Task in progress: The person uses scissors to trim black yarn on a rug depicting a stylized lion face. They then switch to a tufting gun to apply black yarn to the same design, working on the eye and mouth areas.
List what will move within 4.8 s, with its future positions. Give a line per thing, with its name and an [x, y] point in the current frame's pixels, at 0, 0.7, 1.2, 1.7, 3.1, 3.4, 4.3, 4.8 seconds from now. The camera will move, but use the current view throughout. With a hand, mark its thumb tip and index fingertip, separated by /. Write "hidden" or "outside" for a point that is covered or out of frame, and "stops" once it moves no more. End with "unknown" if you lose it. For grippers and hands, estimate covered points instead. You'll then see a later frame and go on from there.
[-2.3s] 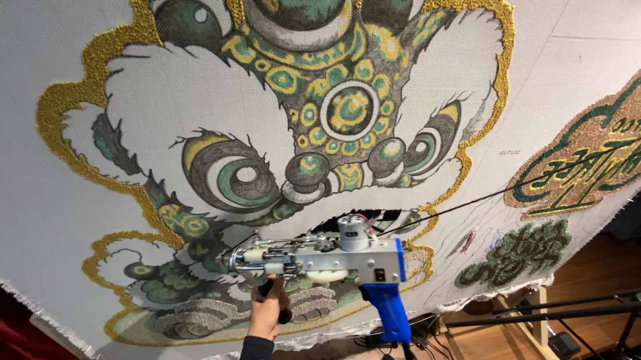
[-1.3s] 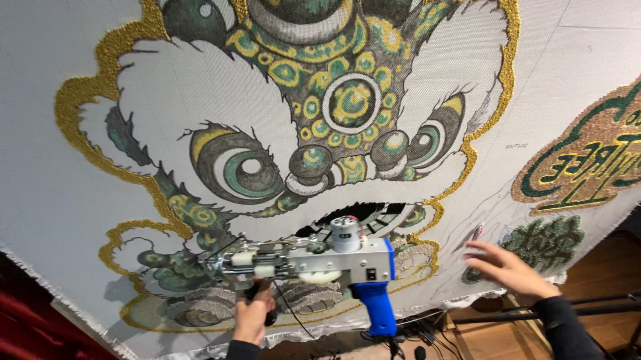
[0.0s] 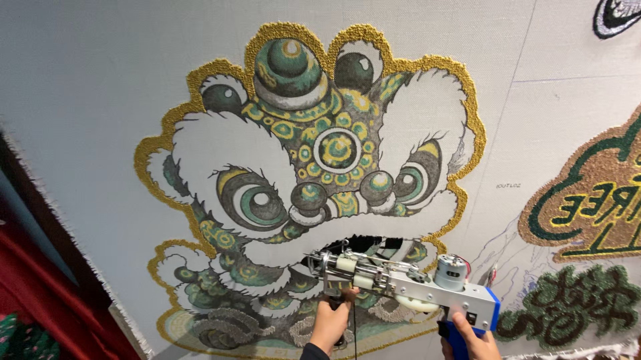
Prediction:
silver and blue tufting gun: [421, 290] [432, 284] [432, 286] [432, 288] [584, 336] [566, 337] [451, 303] [465, 311]
left hand: [351, 294]/[357, 292] [366, 289]/[372, 290] [363, 288]/[369, 290] [363, 295]/[369, 292] [478, 315]/[480, 315] [462, 314]/[461, 318] [391, 300]/[390, 310] [388, 289]/[389, 288]
right hand: [455, 317]/[456, 307] [469, 310]/[477, 295] [465, 306]/[468, 293] [467, 309]/[463, 298] outside/[614, 353] outside [485, 348]/[489, 352] [485, 354]/[471, 358]

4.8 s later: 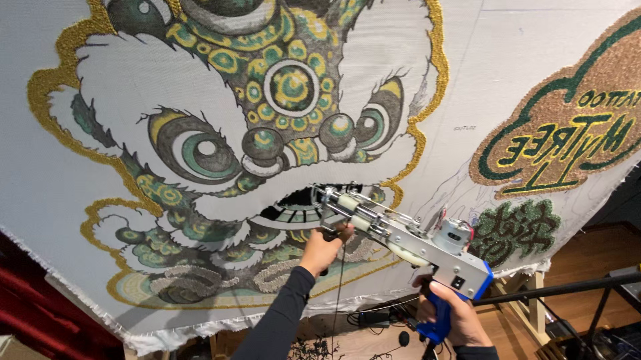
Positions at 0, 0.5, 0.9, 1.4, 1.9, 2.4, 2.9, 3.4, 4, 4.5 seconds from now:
silver and blue tufting gun: [419, 248] [412, 249] [403, 246] [373, 234] [362, 238] [352, 229] [350, 228] [340, 224] [330, 233] [311, 227]
left hand: [349, 234]/[350, 233] [348, 231]/[349, 232] [335, 228]/[338, 231] [310, 225]/[313, 231] [304, 220]/[307, 222] [300, 209]/[303, 208] [298, 208]/[302, 205] [297, 206]/[298, 211] [296, 207]/[289, 209] [289, 204]/[289, 211]
right hand: [434, 284]/[422, 288] [427, 284]/[410, 287] [416, 280]/[400, 285] [389, 266]/[372, 270] [367, 270]/[363, 278] [351, 262]/[350, 268] [348, 261]/[349, 267] [328, 253]/[327, 254] [305, 256]/[310, 262] [288, 256]/[298, 250]

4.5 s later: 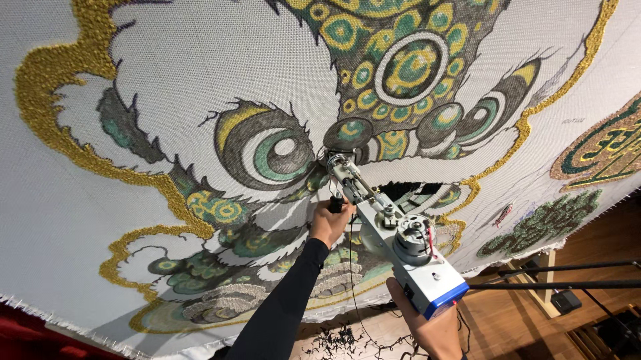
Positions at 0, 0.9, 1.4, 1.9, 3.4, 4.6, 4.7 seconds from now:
silver and blue tufting gun: [393, 238] [385, 236] [383, 236] [382, 235] [424, 235] [448, 248] [448, 249]
left hand: [349, 204]/[347, 211] [346, 199]/[344, 209] [336, 194]/[338, 204] [328, 187]/[332, 193] [362, 203]/[357, 206] [374, 226]/[372, 226] [372, 228]/[369, 229]
right hand: [391, 283]/[398, 273] [381, 281]/[393, 276] [380, 281]/[391, 275] [381, 279]/[392, 273] [419, 284]/[419, 264] [453, 295]/[440, 279] [453, 296]/[439, 279]

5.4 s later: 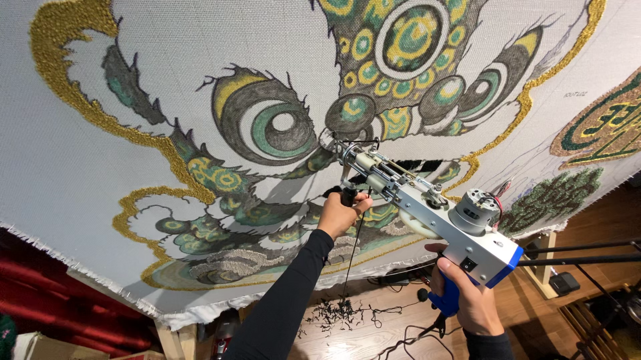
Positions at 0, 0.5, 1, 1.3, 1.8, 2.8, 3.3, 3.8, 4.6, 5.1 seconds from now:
silver and blue tufting gun: [439, 220] [422, 210] [403, 204] [398, 204] [399, 205] [416, 204] [461, 220] [468, 221] [449, 218] [446, 215]
left hand: [370, 201]/[366, 202] [364, 188]/[361, 185] [354, 177]/[353, 178] [350, 174]/[350, 174] [351, 174]/[348, 171] [361, 179]/[354, 169] [380, 194]/[378, 194] [385, 189]/[386, 187] [376, 200]/[377, 201] [373, 197]/[375, 197]
right hand: [442, 261]/[431, 249] [423, 247]/[419, 248] [400, 240]/[404, 248] [395, 239]/[397, 249] [394, 238]/[395, 246] [412, 240]/[414, 249] [469, 262]/[448, 250] [473, 263]/[448, 250] [456, 258]/[434, 250] [453, 254]/[432, 246]

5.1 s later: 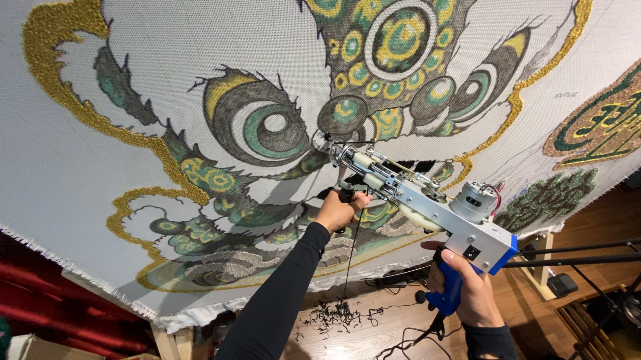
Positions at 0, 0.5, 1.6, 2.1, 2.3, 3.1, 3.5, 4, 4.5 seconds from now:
silver and blue tufting gun: [439, 215] [432, 210] [414, 197] [397, 203] [397, 204] [398, 203] [391, 201] stops
left hand: [367, 198]/[369, 198] [367, 192]/[366, 190] [361, 182]/[360, 184] [355, 180]/[354, 181] [354, 181]/[354, 182] [355, 185]/[351, 189] [351, 177]/[350, 183] [349, 174]/[342, 183] [347, 172]/[345, 177]
right hand: [444, 253]/[425, 246] [438, 246]/[420, 239] [411, 235]/[410, 236] [399, 241]/[397, 233] [397, 240]/[395, 230] [399, 241]/[396, 230] [391, 241]/[392, 246] [388, 241]/[388, 242] [388, 238]/[390, 249]

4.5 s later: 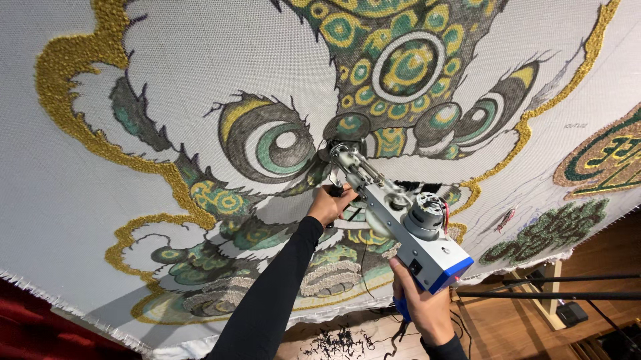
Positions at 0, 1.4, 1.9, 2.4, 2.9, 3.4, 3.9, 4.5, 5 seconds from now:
silver and blue tufting gun: [401, 224] [458, 243] [456, 246] [446, 242] [449, 243] [445, 241] [442, 237] [426, 229] [418, 223]
left hand: [354, 193]/[352, 198] [381, 215]/[379, 216] [379, 217]/[381, 217] [375, 219]/[375, 219] [376, 220]/[374, 220] [374, 220]/[374, 219] [372, 216]/[372, 217] [366, 206]/[364, 204] [364, 205]/[361, 205]
right hand: [395, 263]/[396, 275] [465, 288]/[443, 275] [465, 290]/[440, 278] [455, 285]/[432, 274] [457, 285]/[434, 274] [455, 283]/[433, 272] [450, 278]/[428, 269] [432, 267]/[420, 267] [420, 261]/[409, 258]

